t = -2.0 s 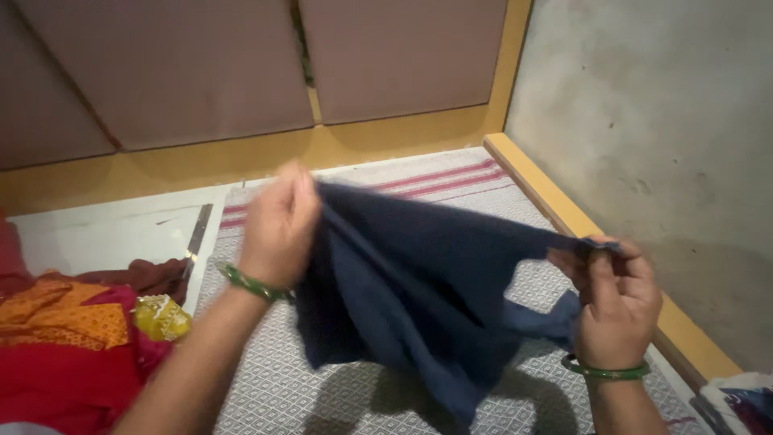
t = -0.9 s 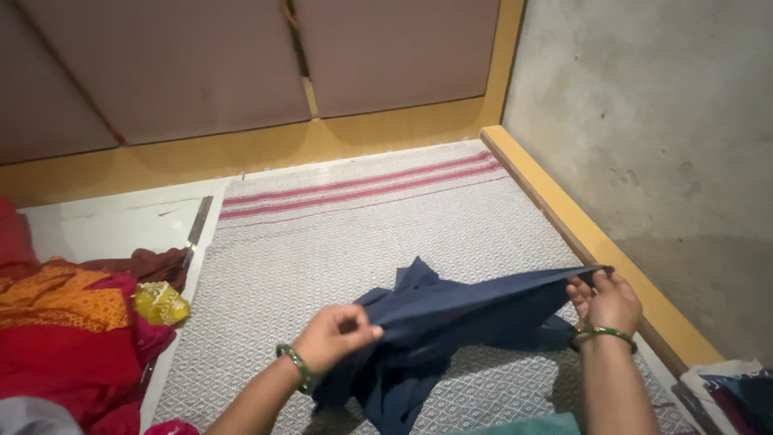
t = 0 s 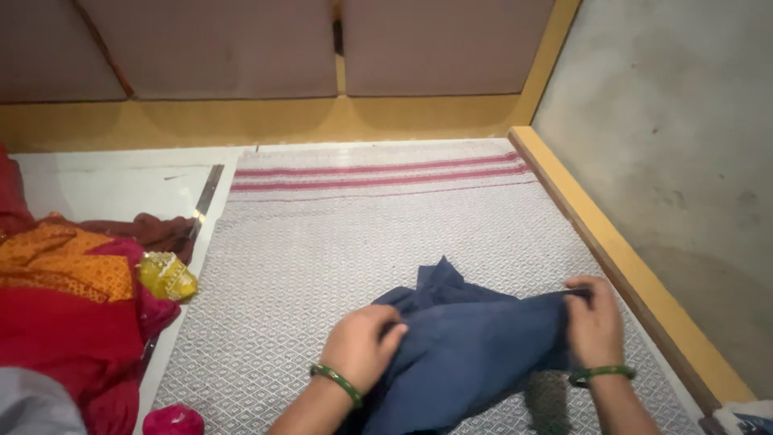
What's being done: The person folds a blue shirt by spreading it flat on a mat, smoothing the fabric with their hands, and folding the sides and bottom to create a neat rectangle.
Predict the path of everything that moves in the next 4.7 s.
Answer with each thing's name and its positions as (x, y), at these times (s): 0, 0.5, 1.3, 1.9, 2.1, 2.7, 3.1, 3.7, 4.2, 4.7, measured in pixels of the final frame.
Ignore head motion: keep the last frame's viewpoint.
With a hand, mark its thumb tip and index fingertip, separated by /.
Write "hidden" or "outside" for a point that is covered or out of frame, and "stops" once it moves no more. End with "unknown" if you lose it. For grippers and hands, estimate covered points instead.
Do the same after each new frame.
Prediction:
dark blue shirt: (465, 344) (456, 326) (452, 354) (447, 355) (447, 355) (449, 354) (443, 352) stops
left hand: (404, 331)/(398, 327) (425, 356)/(418, 339) (417, 383)/(403, 352) (414, 369)/(399, 353) (415, 359)/(399, 351) (399, 389)/(393, 370) (392, 337)/(372, 345) (383, 354)/(376, 340) (383, 326)/(369, 338) (379, 302)/(357, 296)
right hand: (565, 299)/(567, 286) (428, 366)/(428, 357) (447, 348)/(449, 347) (455, 339)/(457, 335) (457, 335)/(457, 333) (468, 324)/(468, 322) (485, 316)/(487, 315) (496, 314)/(495, 317) (499, 313)/(498, 315) (493, 317)/(491, 321)

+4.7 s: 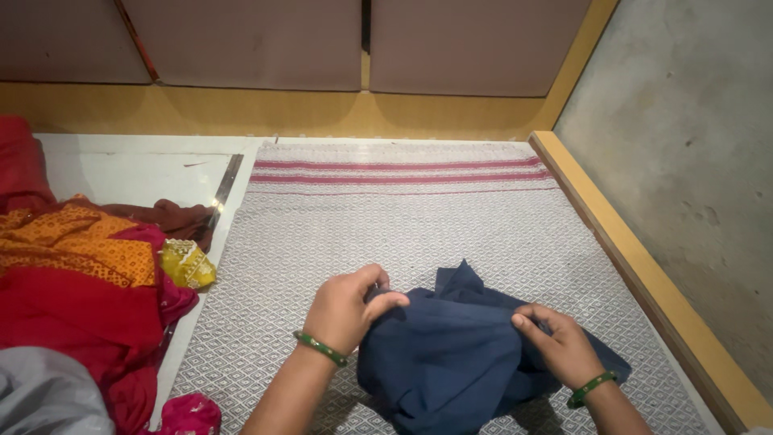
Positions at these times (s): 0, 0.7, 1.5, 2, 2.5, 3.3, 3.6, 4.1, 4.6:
dark blue shirt: (465, 350) (487, 326) (519, 304) (478, 350) (459, 359) (433, 353) (364, 309) (447, 245) (427, 258)
left hand: (406, 299)/(383, 291) (468, 351)/(466, 334) (353, 262)/(348, 238) (335, 320)/(333, 308) (308, 345)/(317, 314) (222, 265)/(232, 281) (134, 163)/(167, 186) (398, 183)/(382, 172) (418, 297)/(423, 312)
right hand: (516, 319)/(512, 322) (453, 370)/(451, 338) (724, 183)/(716, 186) (652, 213)/(645, 219) (613, 303)/(621, 310) (613, 290)/(608, 296) (647, 267)/(636, 283) (609, 236)/(599, 247) (598, 284)/(600, 285)

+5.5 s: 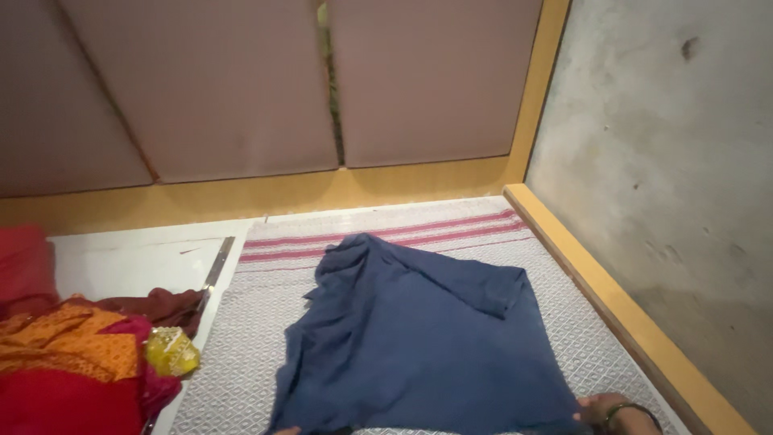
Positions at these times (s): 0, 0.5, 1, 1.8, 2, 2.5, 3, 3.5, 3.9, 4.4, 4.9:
dark blue shirt: (417, 344) (413, 343) (412, 347) (418, 368) (419, 378) (422, 384) (424, 376) (410, 365) (423, 353) (405, 332) (373, 228)
left hand: (287, 395)/(292, 393) (268, 400)/(263, 403) (317, 433)/(294, 411) outside outside outside outside/(261, 428) (277, 400)/(292, 401) (263, 352)/(279, 370) (218, 224)/(240, 239) (210, 199)/(225, 211)
right hand: (573, 416)/(583, 404) (584, 396)/(572, 382) (587, 395)/(572, 388) (593, 409)/(593, 413) (586, 431)/(605, 431) outside outside (575, 429)/(604, 428) (635, 339)/(619, 347) (604, 236)/(595, 243) (589, 216)/(583, 227)

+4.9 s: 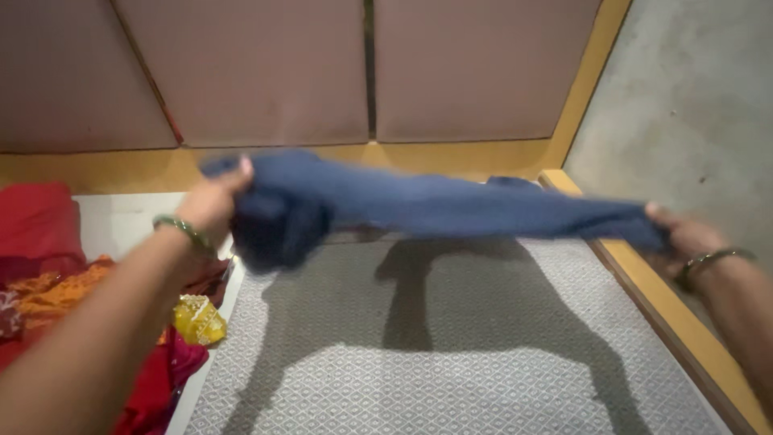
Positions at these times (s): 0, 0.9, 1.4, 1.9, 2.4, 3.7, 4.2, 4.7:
dark blue shirt: (417, 205) (422, 338) (440, 362) (429, 340) (426, 314) (418, 306) stops
left hand: (247, 163)/(260, 178) outside/(300, 421) outside (290, 407)/(274, 426) (303, 350)/(304, 350) (285, 306)/(291, 304) (310, 289)/(318, 287) (278, 299)/(274, 308)
right hand: (657, 205)/(646, 216) (604, 421)/(612, 419) outside (546, 401)/(537, 366) (340, 351)/(354, 315) (359, 317)/(357, 288) (354, 317)/(347, 290) (353, 313)/(348, 288)

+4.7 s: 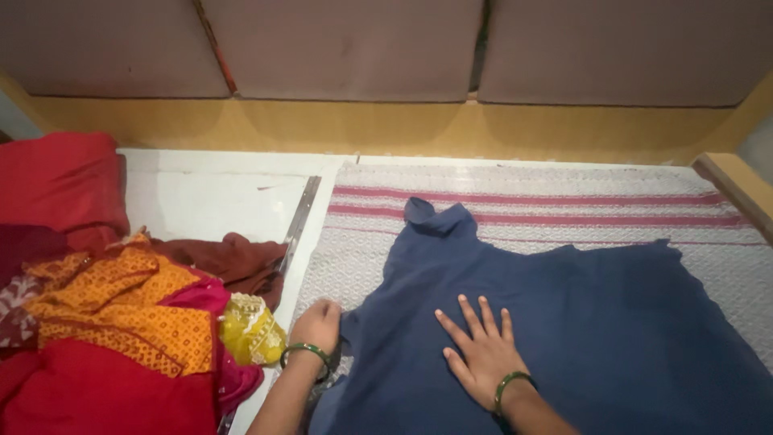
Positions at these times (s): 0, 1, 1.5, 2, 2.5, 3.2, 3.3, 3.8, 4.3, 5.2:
dark blue shirt: (537, 344) (532, 349) (528, 343) (526, 337) (521, 339) (499, 321) (507, 315) (538, 316) (544, 307) (546, 349)
left hand: (341, 307)/(335, 315) (332, 298)/(337, 308) (319, 308)/(310, 291) (368, 298)/(355, 289) (398, 309)/(399, 283) (422, 306)/(400, 277) (426, 280)/(410, 263) (435, 229)/(437, 219) (471, 250)/(470, 222) outside/(604, 391)
right hand: (447, 350)/(438, 310) (441, 356)/(431, 316) (441, 355)/(430, 312) (442, 358)/(431, 313) (441, 358)/(434, 316) (539, 328)/(526, 291) (590, 291)/(586, 259) (644, 264)/(642, 242) (628, 264)/(638, 240) outside/(754, 386)

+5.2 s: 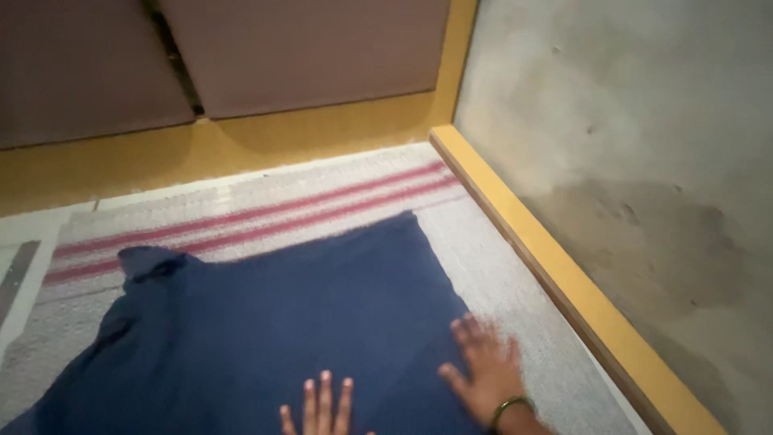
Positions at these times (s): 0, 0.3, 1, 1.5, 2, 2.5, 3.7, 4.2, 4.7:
dark blue shirt: (284, 356) (293, 381) (283, 407) (295, 411) outside (289, 428) (282, 373) (265, 371) (256, 370)
left hand: (362, 407)/(344, 371) outside outside outside outside outside outside (61, 427)/(55, 416) (14, 432)/(6, 416)
right hand: (432, 372)/(444, 321) (499, 393)/(515, 352) outside outside/(557, 424) outside outside outside/(160, 427) outside/(164, 390) outside/(136, 394)

